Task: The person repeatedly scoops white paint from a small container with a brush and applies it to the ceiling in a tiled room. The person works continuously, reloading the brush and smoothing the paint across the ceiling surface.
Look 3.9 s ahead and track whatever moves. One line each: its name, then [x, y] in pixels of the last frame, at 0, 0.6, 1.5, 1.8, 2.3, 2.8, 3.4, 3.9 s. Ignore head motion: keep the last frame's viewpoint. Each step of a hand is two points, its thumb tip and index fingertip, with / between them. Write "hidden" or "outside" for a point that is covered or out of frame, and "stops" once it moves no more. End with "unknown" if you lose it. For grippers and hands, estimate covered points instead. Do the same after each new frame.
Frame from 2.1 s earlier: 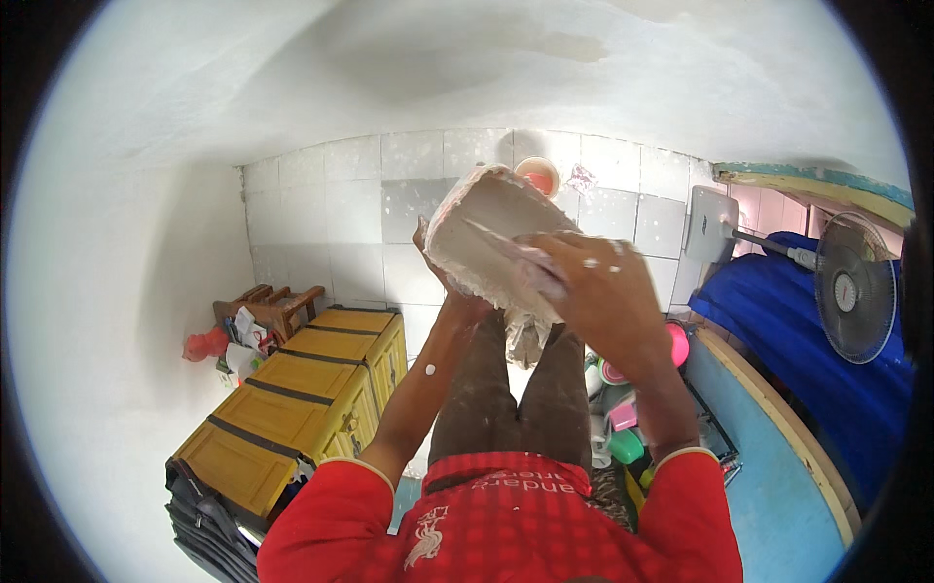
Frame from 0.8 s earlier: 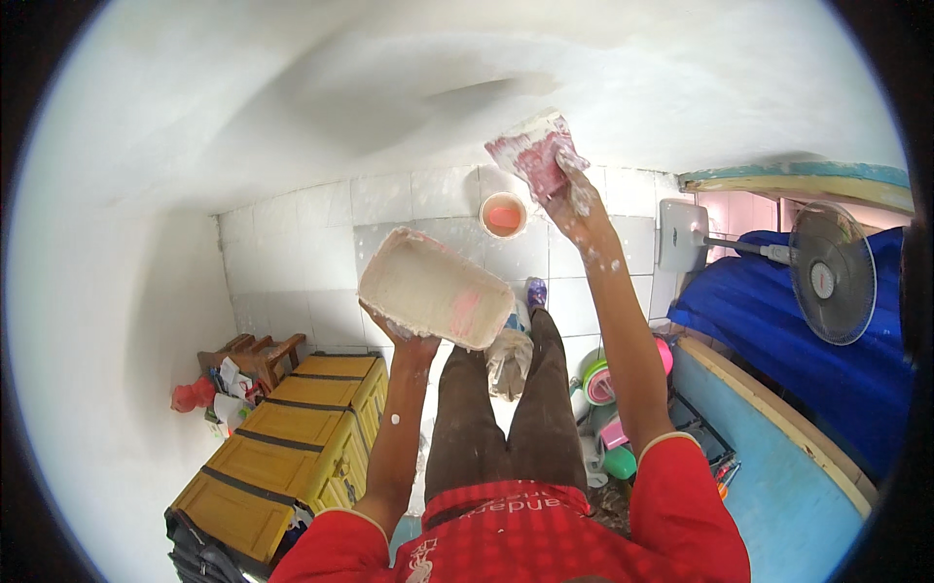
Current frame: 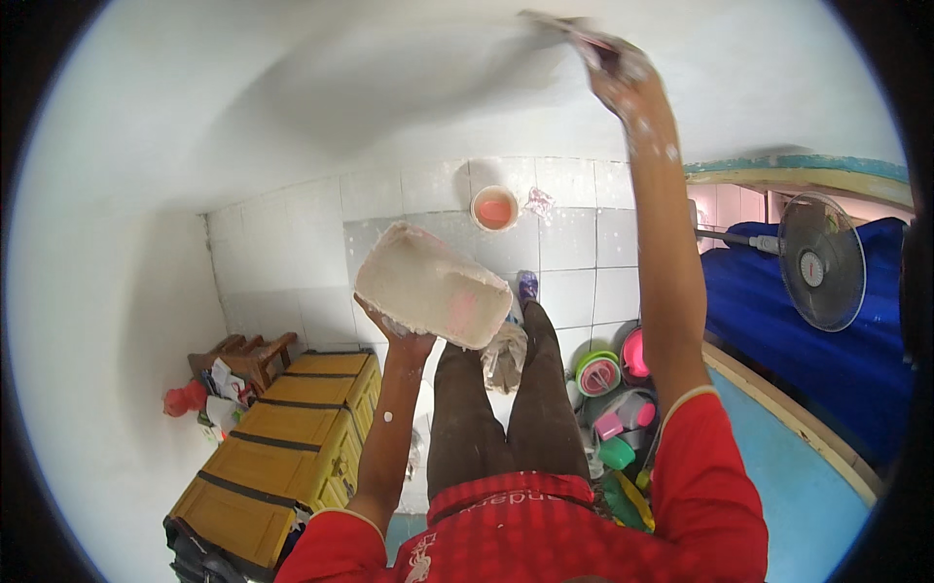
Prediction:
rectangular plaster tub: [432, 286] hidden hidden hidden hidden [414, 326] [407, 329] [404, 333]
red plastic putty scraper: [569, 31] [501, 71] [553, 13] [669, 91] [388, 82] [503, 116] [613, 107] [382, 94]
right hand: [586, 50]/[579, 40] [486, 73]/[519, 62] [556, 2]/[540, 2] [676, 102]/[674, 85] [395, 109]/[403, 71] [515, 118]/[507, 111] [614, 118]/[621, 107] [377, 113]/[384, 93]

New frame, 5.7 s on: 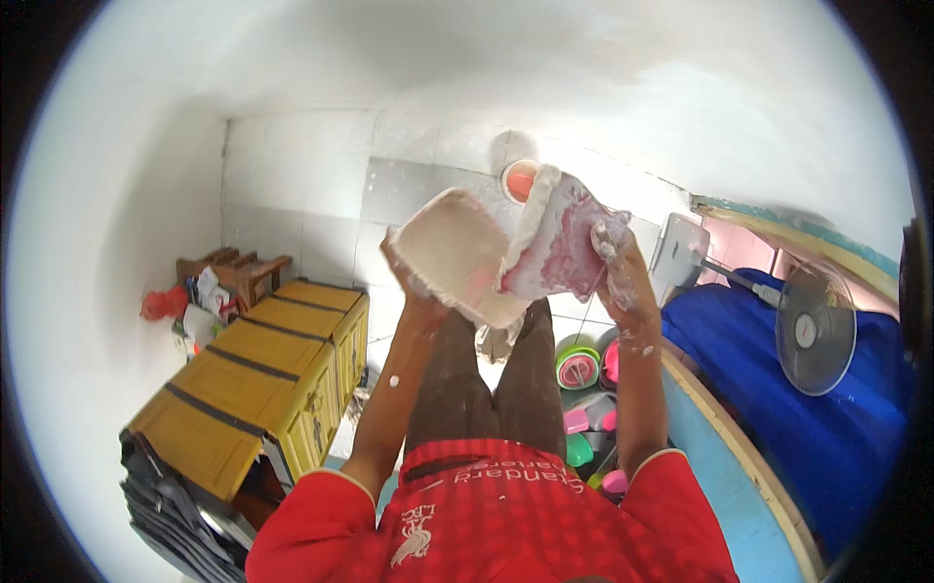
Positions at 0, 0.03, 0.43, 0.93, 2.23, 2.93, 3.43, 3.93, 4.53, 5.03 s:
rectangular plaster tub: [460, 258] [458, 256] [437, 245] [429, 252] [379, 269] hidden hidden hidden hidden hidden
red plastic putty scraper: [562, 236] [565, 227] [558, 124] [560, 64] [446, 41] [599, 26] [656, 100] [437, 58] [566, 38] [622, 97]
left hand: [421, 249]/[436, 217] [428, 249]/[435, 217] [404, 245]/[400, 213] [358, 240]/[389, 213] [327, 274]/[363, 249] unknown
right hand: [585, 230]/[570, 210] [597, 222]/[581, 200] [578, 138]/[573, 126] [573, 65]/[557, 60] [437, 49]/[447, 35] [611, 23]/[601, 22] [645, 90]/[652, 87] [431, 68]/[433, 56] [571, 37]/[555, 30] [607, 81]/[628, 86]

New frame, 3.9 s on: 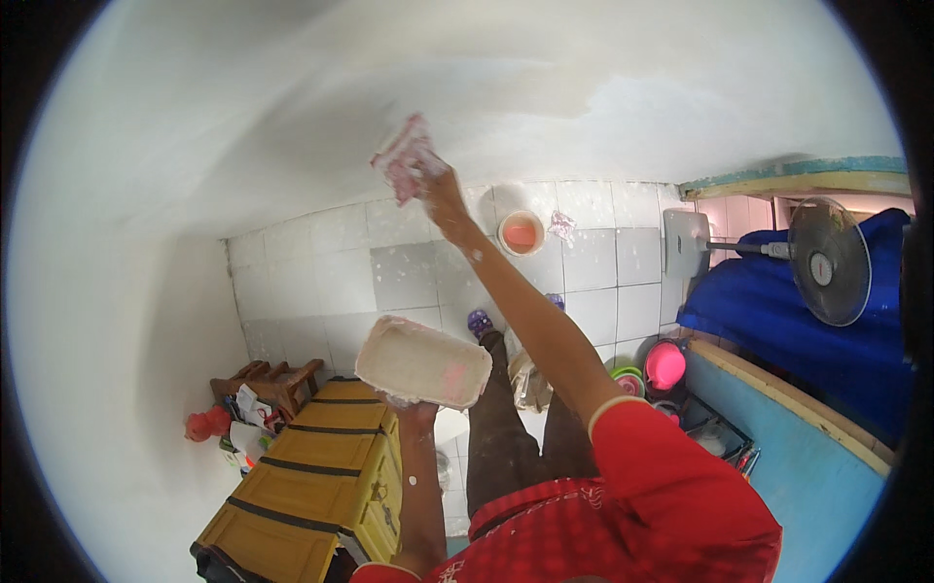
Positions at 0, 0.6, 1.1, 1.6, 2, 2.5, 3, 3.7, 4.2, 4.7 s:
rectangular plaster tub: hidden hidden hidden hidden hidden [476, 315] [489, 316] [443, 327] [433, 322] [424, 337]
red plastic putty scraper: [407, 156] [516, 94] [584, 132] [417, 189] [485, 334] [484, 358] [513, 349] [540, 186] [505, 71] [620, 139]
right hand: [405, 168]/[403, 155] [520, 92]/[503, 90] [566, 122]/[586, 118] [430, 198]/[423, 186] [495, 347]/[484, 323] [492, 369]/[468, 346] [527, 346]/[514, 319] [568, 186]/[555, 174] [527, 64]/[512, 68] [610, 141]/[613, 133]

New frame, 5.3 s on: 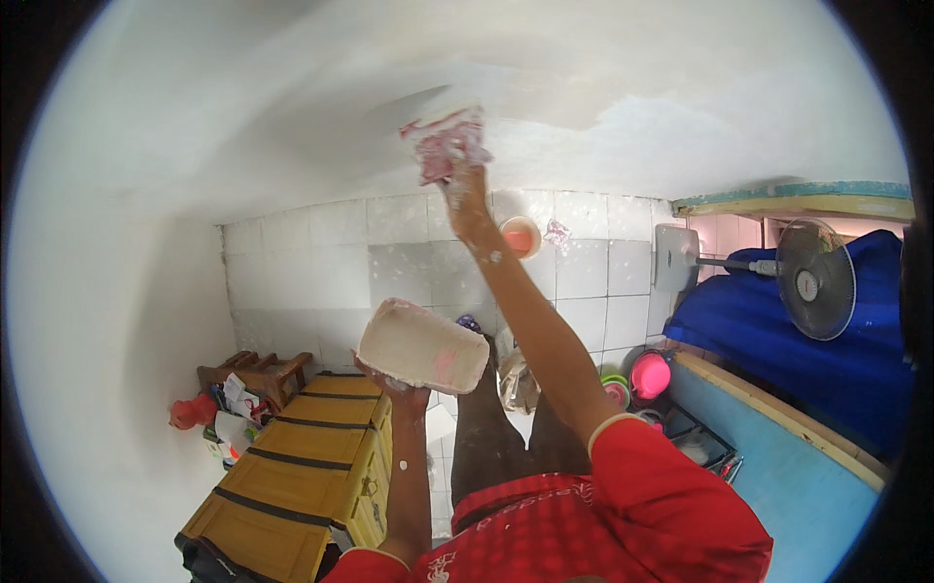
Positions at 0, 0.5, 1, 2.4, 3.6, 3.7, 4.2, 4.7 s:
rectangular plaster tub: [423, 347] [433, 343] [434, 346] [536, 370] [602, 428] [604, 426] [603, 429] [623, 415]
red plastic putty scraper: [447, 143] [547, 97] [543, 133] [657, 420] [681, 432] [670, 436] [645, 428] [660, 477]
left hand: [352, 356]/[383, 320] [361, 349]/[392, 316] [373, 353]/[392, 320] [488, 371]/[479, 312] [491, 456]/[556, 368] [494, 449]/[565, 367] [505, 446]/[577, 359] [533, 433]/[598, 349]
right hand: [446, 141]/[444, 133] [548, 94]/[537, 88] [541, 130]/[535, 125] [671, 443]/[667, 413] [687, 448]/[705, 414] [680, 453]/[696, 421] [652, 448]/[660, 417] [682, 481]/[683, 460]

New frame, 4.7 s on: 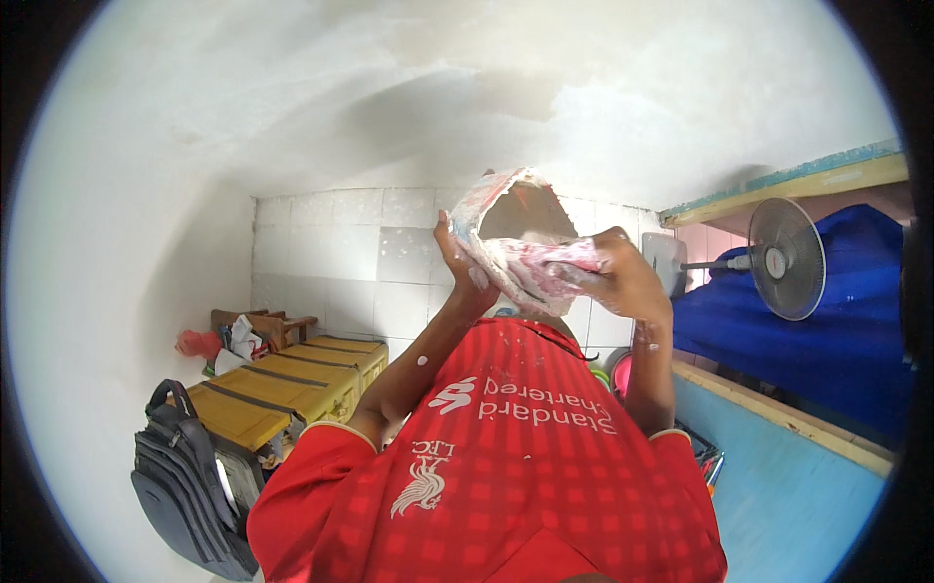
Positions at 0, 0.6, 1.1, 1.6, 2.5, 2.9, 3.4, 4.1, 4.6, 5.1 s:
rectangular plaster tub: [514, 233] [519, 256] hidden hidden hidden hidden hidden hidden hidden hidden
red plastic putty scraper: [540, 267] [625, 197] [589, 189] [483, 136] [475, 69] [518, 122] [409, 102] [458, 99] [519, 76] [472, 83]
left hand: [440, 213]/[493, 188] [522, 258]/[467, 239] unknown
right hand: [563, 275]/[559, 255] [647, 207]/[634, 194] [601, 191]/[590, 186] [495, 137]/[488, 134] [484, 70]/[479, 66] [513, 122]/[520, 117] [405, 115]/[419, 98] [462, 98]/[454, 95] [517, 82]/[514, 77] [454, 89]/[484, 80]

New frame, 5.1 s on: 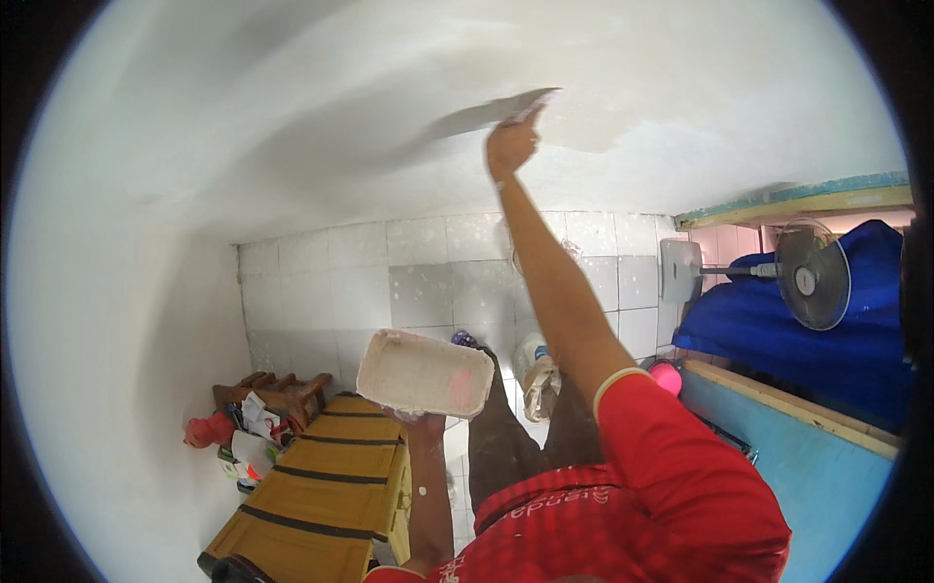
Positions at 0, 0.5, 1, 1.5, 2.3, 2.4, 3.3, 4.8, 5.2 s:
rectangular plaster tub: hidden [434, 363] [434, 353] [431, 359] [451, 359] [452, 359] [498, 320] [487, 322] [456, 341]
red plastic putty scraper: [531, 109] [475, 161] [514, 76] [556, 125] [501, 172] [501, 167] [604, 296] [573, 249] [524, 190]
right hand: [507, 117]/[547, 106] [484, 163]/[474, 158] [529, 64]/[514, 59] [540, 125]/[571, 116] [506, 178]/[497, 171] [504, 166]/[494, 160] [621, 317]/[620, 291] [600, 246]/[581, 234] [543, 194]/[535, 188]

